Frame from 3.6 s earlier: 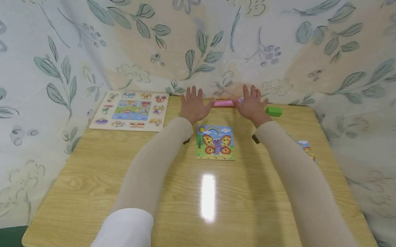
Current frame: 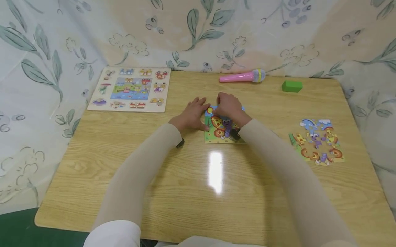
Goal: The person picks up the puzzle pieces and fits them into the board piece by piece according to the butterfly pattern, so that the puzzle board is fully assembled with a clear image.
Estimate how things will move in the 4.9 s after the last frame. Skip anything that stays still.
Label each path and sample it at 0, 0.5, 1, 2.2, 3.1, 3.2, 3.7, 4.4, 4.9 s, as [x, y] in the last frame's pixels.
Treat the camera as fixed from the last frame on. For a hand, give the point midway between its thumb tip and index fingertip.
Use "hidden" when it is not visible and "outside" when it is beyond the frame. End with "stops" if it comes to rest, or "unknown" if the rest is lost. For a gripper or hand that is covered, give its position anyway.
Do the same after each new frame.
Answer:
rainbow puzzle piece: [309, 125] [309, 125] [309, 125] [307, 118] [221, 113] [220, 113] [224, 112] stops
right hand: [218, 108] [222, 105] [305, 105] [311, 112] [228, 110] [228, 110] [235, 106] [298, 136] [297, 138]

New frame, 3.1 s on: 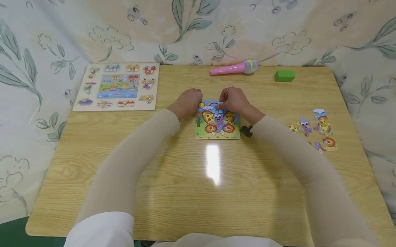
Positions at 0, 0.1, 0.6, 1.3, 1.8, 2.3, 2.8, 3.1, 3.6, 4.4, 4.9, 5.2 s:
tree and wing puzzle piece: [293, 128] [293, 128] [292, 128] [290, 129] [290, 127] [251, 113] [204, 119] stops
green grass corner puzzle piece: [295, 144] [295, 144] [295, 144] [295, 144] [295, 144] [295, 144] [295, 144] [295, 144] [295, 144] [291, 144] [290, 143] [285, 141]
right hand: [220, 104] [220, 104] [227, 100] [291, 128] [290, 129] [250, 116] [208, 115] [208, 113] [211, 115] [250, 115] [289, 146] [287, 141]

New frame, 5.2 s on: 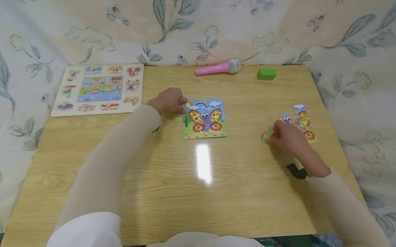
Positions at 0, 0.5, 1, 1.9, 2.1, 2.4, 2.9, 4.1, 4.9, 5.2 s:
green grass corner puzzle piece: [268, 136] [198, 130] [192, 130] stops
butterfly lower body puzzle piece: [295, 141] [295, 141] [295, 141] [295, 141] [295, 141] [294, 140] [290, 140] [201, 128] stops
right hand: [271, 137] [200, 124] [194, 125] [257, 124] [293, 133] [296, 143] [290, 145] [204, 125] [248, 114] unknown

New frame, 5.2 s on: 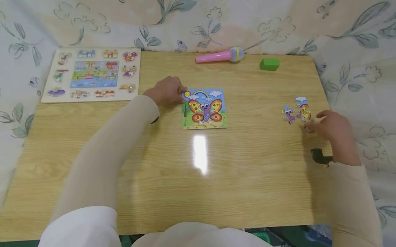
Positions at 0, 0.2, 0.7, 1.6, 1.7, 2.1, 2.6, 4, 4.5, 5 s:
orange wing corner puzzle piece: [310, 128] [311, 129] [314, 129] [218, 117] stops
yellow spotted wing puzzle piece: [304, 115] [304, 115] [304, 115] [304, 115] [304, 115] [304, 115] [304, 115] [305, 115] [312, 117] [248, 100]

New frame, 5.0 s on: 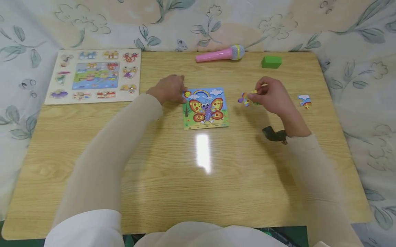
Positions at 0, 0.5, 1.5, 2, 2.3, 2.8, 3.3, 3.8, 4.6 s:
yellow spotted wing puzzle piece: [249, 99] [219, 102] [215, 104] [216, 104] [217, 102] [216, 105] stops
right hand: [256, 94] [224, 96] [220, 99] [220, 100] [223, 97] [222, 103] [219, 103] [220, 106] [217, 102]

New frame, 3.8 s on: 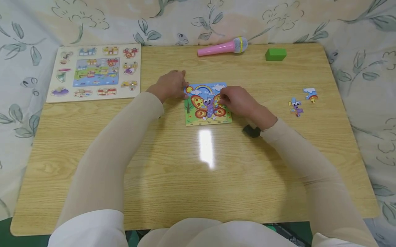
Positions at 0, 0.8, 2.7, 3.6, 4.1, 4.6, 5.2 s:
cloud corner puzzle piece: [311, 94] [311, 94] hidden [242, 78] [219, 88] stops

